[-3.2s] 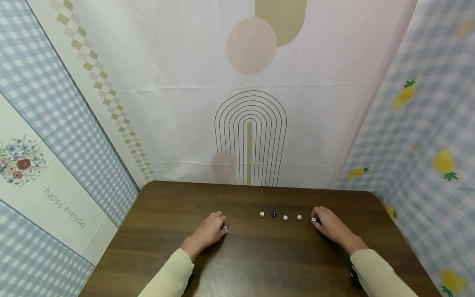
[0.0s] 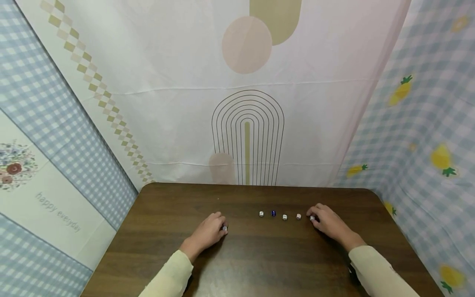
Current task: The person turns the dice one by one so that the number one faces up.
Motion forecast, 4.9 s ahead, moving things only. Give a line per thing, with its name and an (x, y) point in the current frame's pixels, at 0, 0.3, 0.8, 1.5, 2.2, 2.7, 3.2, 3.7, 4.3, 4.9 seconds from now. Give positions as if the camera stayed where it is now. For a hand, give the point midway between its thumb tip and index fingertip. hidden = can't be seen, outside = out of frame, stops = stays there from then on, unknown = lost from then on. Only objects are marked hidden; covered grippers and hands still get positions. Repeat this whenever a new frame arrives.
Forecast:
white die: (312, 218) (313, 218) (312, 218) (313, 218) (311, 218) (311, 218) (303, 214) (279, 218) (258, 226) (249, 228)
right hand: (310, 218) (311, 218) (312, 218) (311, 219) (309, 217) (310, 218) (303, 215) (280, 220) (259, 226) (250, 229)

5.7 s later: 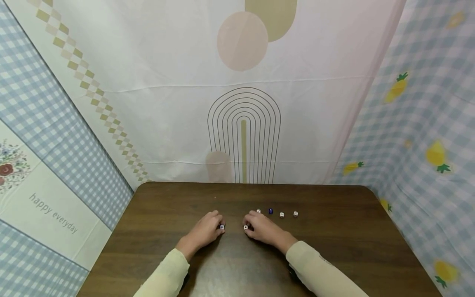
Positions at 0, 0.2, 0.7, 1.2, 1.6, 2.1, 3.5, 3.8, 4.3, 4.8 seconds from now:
right hand: (246, 229) (247, 227) (261, 217) (285, 211) (295, 212) (296, 214) stops

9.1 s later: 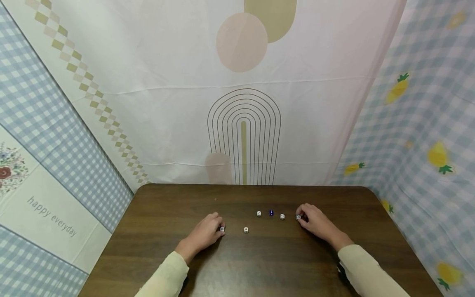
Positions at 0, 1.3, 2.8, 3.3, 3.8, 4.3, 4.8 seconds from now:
white die: (298, 217) (298, 218) (266, 225) (259, 229) stops
right hand: (299, 217) (297, 218) (267, 226) (260, 230) (257, 231) (257, 231) (264, 225)

